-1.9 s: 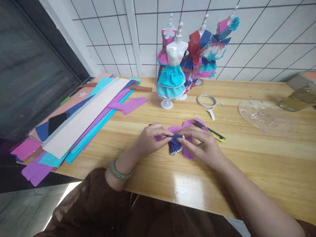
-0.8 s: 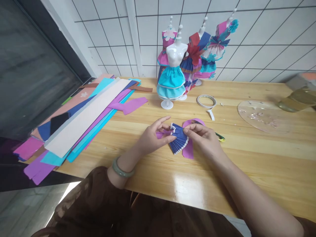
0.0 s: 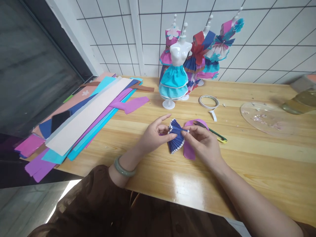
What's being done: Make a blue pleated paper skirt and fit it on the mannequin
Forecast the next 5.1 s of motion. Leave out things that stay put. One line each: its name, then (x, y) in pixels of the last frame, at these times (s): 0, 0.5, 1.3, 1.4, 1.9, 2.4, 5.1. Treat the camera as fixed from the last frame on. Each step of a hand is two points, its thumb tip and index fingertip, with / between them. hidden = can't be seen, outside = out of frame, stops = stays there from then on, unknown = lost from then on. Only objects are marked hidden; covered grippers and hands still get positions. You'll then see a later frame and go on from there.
blue pleated paper strip with white trim: (176, 137) (176, 137) (172, 137) (171, 137) (173, 136) (173, 136) (207, 124)
left hand: (177, 136)/(171, 115) (177, 136)/(171, 115) (172, 129)/(165, 113) (171, 128)/(166, 113) (172, 134)/(169, 114) (172, 132)/(170, 114) unknown
right hand: (183, 134)/(182, 130) (184, 133)/(183, 130) (180, 136)/(180, 131) (179, 136)/(180, 131) (181, 134)/(182, 130) (179, 137)/(179, 132) (216, 119)/(209, 116)

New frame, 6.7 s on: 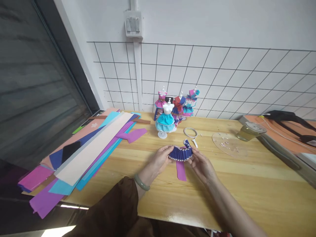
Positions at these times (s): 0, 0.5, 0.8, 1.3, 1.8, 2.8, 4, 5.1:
blue pleated paper strip with white trim: (181, 153) (175, 161) (174, 163) (176, 165) (178, 165) (177, 165) (177, 163) (177, 162)
left hand: (175, 147)/(176, 148) (174, 152)/(175, 154) (173, 152)/(176, 155) (175, 152)/(178, 159) (177, 159)/(178, 160) (176, 158)/(177, 158) (172, 152)/(171, 150) (171, 150)/(169, 149)
right hand: (191, 150)/(189, 147) (177, 154)/(175, 150) (173, 155)/(171, 149) (176, 156)/(174, 157) (179, 156)/(174, 148) (179, 158)/(176, 156) (180, 152)/(177, 154) (180, 153)/(177, 153)

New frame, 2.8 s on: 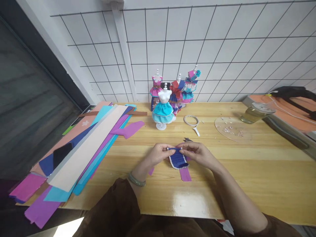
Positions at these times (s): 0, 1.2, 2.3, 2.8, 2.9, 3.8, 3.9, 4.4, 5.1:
left hand: (177, 152)/(178, 150) (173, 146)/(171, 143) (172, 143)/(169, 142) (171, 144)/(170, 145) (171, 144)/(170, 145) (171, 143)/(171, 141) (171, 144)/(172, 146) (165, 135)/(161, 128) (167, 105)/(158, 93)
right hand: (181, 151)/(177, 149) (181, 145)/(178, 146) (181, 145)/(178, 145) (182, 145)/(178, 145) (181, 145)/(178, 145) stops

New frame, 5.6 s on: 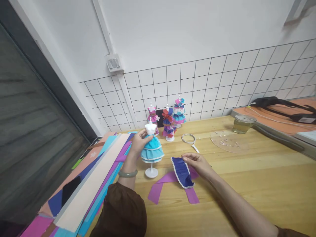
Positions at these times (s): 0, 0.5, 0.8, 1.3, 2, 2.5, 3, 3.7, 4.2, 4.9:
blue pleated paper strip with white trim: (182, 172) (177, 160) (172, 154) (174, 151) (173, 152) (173, 153) (174, 154) stops
white mannequin with turquoise skirt: (152, 147) (159, 159) (158, 159) (157, 160) (157, 163) (156, 164) (157, 164) (157, 167) stops
left hand: (154, 136)/(153, 129) (169, 149)/(170, 139) (166, 144)/(168, 137) (168, 147)/(170, 141) (167, 155)/(172, 142) (166, 147)/(171, 144) (168, 150)/(171, 143) (164, 141)/(168, 146) (164, 140)/(167, 150) (169, 149)/(173, 145)
right hand: (183, 159)/(182, 158) (180, 147)/(178, 145) (172, 141)/(171, 139) (174, 140)/(171, 133) (172, 140)/(169, 133) (171, 141)/(168, 134) (170, 142)/(167, 135) (170, 143)/(166, 136) (169, 144)/(166, 137) (169, 144)/(166, 140)

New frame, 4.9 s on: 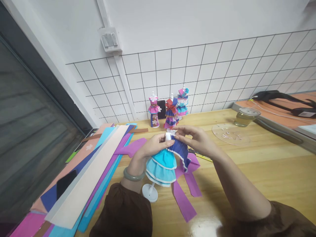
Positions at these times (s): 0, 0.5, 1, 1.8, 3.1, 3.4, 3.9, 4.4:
blue pleated paper strip with white trim: (181, 150) (174, 150) (170, 143) (173, 142) (179, 140) (188, 154) (177, 160) (177, 160)
white mannequin with turquoise skirt: (162, 162) (158, 159) (154, 156) (163, 157) (157, 151) (153, 148) (148, 148) (165, 151)
left hand: (176, 142)/(179, 138) (165, 135)/(169, 136) (159, 131)/(163, 132) (161, 135)/(168, 127) (154, 131)/(160, 123) (147, 126)/(152, 118) (144, 123)/(150, 116) (176, 141)/(165, 118)
right hand: (177, 137)/(172, 132) (176, 136)/(170, 127) (176, 148)/(167, 141) (174, 142)/(170, 135) (179, 140)/(178, 140) (181, 150)/(178, 149) (177, 146)/(175, 141) (175, 132)/(171, 128)

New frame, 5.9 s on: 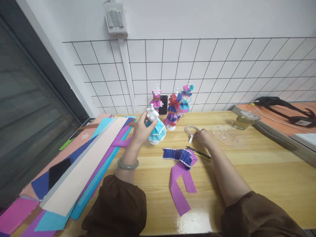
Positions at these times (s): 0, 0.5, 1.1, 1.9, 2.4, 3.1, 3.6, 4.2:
white mannequin with turquoise skirt: (155, 126) (155, 125) (154, 125) (151, 121) stops
roll of white tape: (192, 130) (177, 127) (180, 125) (185, 121) (183, 122) (183, 122) (186, 118) (193, 113)
left hand: (157, 122)/(152, 110) (155, 123)/(146, 108) (155, 123)/(149, 107) (169, 128)/(172, 123) (168, 126)/(169, 121) (156, 125)/(159, 122) (143, 113)/(149, 109) (181, 139)/(179, 127)
right hand: (196, 135)/(194, 136) (184, 131)/(186, 133) (177, 133)/(177, 134) (177, 131)/(178, 133) (178, 131)/(178, 131) (180, 131)/(179, 131) (181, 130)/(180, 128) (187, 128)/(185, 124)

